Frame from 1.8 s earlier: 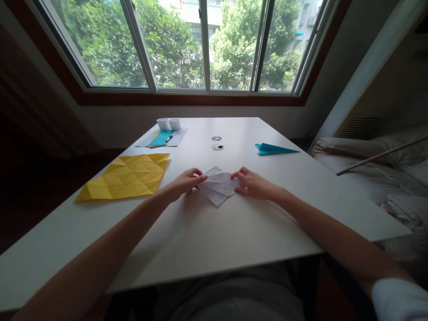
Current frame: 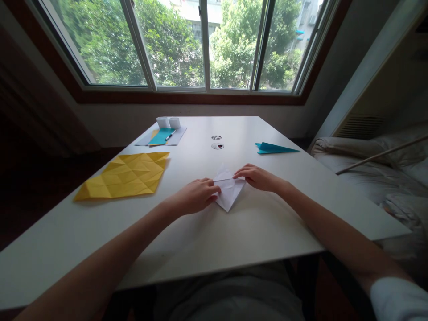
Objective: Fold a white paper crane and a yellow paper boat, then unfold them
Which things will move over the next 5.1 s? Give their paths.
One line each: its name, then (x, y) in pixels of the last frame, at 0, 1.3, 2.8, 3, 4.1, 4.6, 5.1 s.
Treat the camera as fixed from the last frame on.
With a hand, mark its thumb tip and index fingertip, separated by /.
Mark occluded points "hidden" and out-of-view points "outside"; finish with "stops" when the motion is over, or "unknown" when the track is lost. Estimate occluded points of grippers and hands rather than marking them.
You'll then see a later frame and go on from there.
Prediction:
white origami paper: (227, 189) (224, 189) (230, 180) (230, 178) (227, 183) (226, 188) (227, 190)
left hand: (217, 196)/(221, 196) (218, 205)/(223, 188) (234, 206)/(236, 193) (234, 206)/(236, 193) (215, 180)/(209, 183) (221, 182)/(221, 183) (221, 190)/(226, 187)
right hand: (246, 177)/(233, 181) (237, 192)/(229, 191) (237, 173)/(242, 180) (237, 170)/(242, 178) (235, 176)/(240, 175) (232, 180)/(228, 180) (232, 191)/(227, 185)

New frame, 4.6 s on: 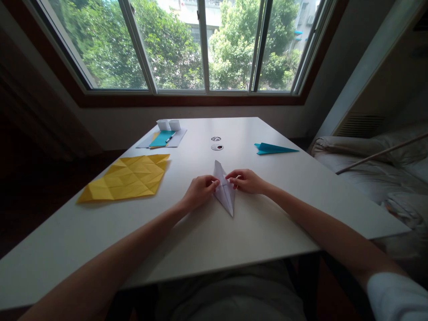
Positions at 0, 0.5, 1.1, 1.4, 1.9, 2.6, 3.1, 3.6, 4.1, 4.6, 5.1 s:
white origami paper: (224, 188) (226, 190) (226, 188) (228, 190) (230, 192) (229, 189) (226, 186) (225, 187) (226, 186) (230, 196) (226, 193)
left hand: (219, 183)/(220, 184) (220, 190)/(224, 188) (222, 198)/(223, 193) (222, 202)/(227, 191) (222, 200)/(229, 198) (222, 199)/(226, 198) (221, 196)/(229, 193) (231, 222)/(223, 195) (231, 228)/(219, 191) (229, 230)/(229, 197) (222, 225)/(218, 194)
right hand: (230, 180)/(226, 180) (230, 191)/(225, 185) (235, 183)/(230, 181) (237, 185)/(233, 179) (239, 182)/(238, 182) (243, 178)/(240, 175) (234, 188)/(230, 174) (233, 189)/(230, 174) (232, 188)/(232, 171) (229, 196)/(219, 185) (232, 194)/(223, 181)

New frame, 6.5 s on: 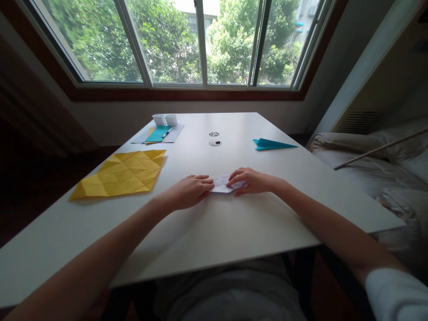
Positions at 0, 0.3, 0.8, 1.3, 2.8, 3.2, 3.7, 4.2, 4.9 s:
left hand: (210, 192)/(217, 191) (215, 194)/(219, 193) (215, 192)/(215, 194) (215, 190)/(221, 186) (209, 194)/(211, 197) (212, 184)/(213, 183) (212, 190)/(212, 194) (218, 200)/(219, 193) (213, 192)/(219, 194)
right hand: (236, 196)/(227, 188) (232, 193)/(225, 189) (229, 189)/(228, 190) stops

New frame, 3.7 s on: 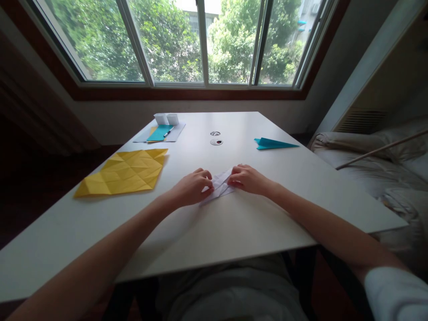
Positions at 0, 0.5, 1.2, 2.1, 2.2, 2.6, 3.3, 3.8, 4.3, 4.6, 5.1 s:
left hand: (213, 189)/(214, 192) (219, 198)/(220, 191) (214, 190)/(221, 193) (217, 194)/(219, 194) (217, 192)/(219, 193) (215, 191)/(219, 193) (215, 187)/(222, 187) (213, 190)/(224, 190) (205, 192)/(212, 194) (200, 193)/(208, 196) (208, 194)/(211, 180)
right hand: (231, 183)/(229, 186) (232, 185)/(228, 186) (231, 186)/(222, 188) (232, 194)/(224, 183) (232, 192)/(224, 182) (231, 191)/(224, 185) (230, 184)/(227, 183) (226, 185)/(228, 182) (232, 185)/(228, 182) (237, 186)/(229, 182) (237, 185)/(226, 179)

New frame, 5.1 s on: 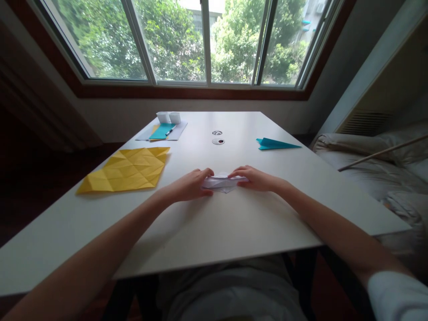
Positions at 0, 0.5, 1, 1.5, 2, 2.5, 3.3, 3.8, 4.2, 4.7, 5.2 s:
white origami paper: (223, 182) (223, 183) (227, 182) (226, 178) (228, 183) (232, 187) (234, 190) (229, 187) (228, 187) stops
left hand: (210, 193)/(213, 179) (211, 193)/(219, 179) (214, 186)/(217, 186) (210, 177)/(213, 177) (213, 177)/(215, 179) (220, 190)/(225, 186) (225, 192)/(230, 193) (222, 190)/(227, 190) (219, 195)/(222, 196) (217, 190)/(220, 191) (217, 190)/(225, 192)
right hand: (240, 184)/(229, 179) (239, 184)/(229, 180) (238, 183)/(228, 173) (238, 180)/(225, 175) (238, 182)/(236, 185) (236, 182)/(242, 187) (234, 186)/(242, 185) (233, 187)/(229, 188) (236, 195)/(231, 188) (235, 190)/(232, 190) (230, 189)/(231, 186)

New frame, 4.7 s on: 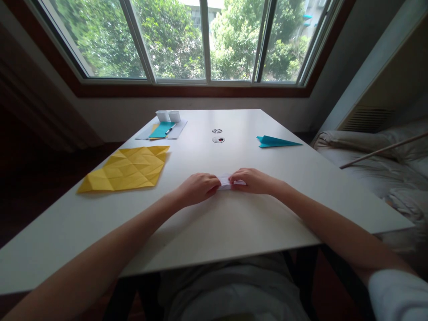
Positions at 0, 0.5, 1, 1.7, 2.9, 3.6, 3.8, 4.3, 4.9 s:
left hand: (216, 188)/(219, 189) (216, 189)/(225, 190) (215, 190)/(225, 193) (209, 194)/(215, 195) (222, 182)/(220, 181) (221, 182)/(221, 180) (222, 183)/(224, 185) (215, 186)/(215, 190) (212, 188)/(213, 191)
right hand: (235, 188)/(232, 188) (230, 188)/(231, 184) (226, 187)/(230, 183) (239, 187)/(235, 180) (229, 182)/(228, 172) (232, 181)/(229, 182) (230, 181)/(225, 182) (232, 184)/(231, 184) (233, 182)/(231, 179)

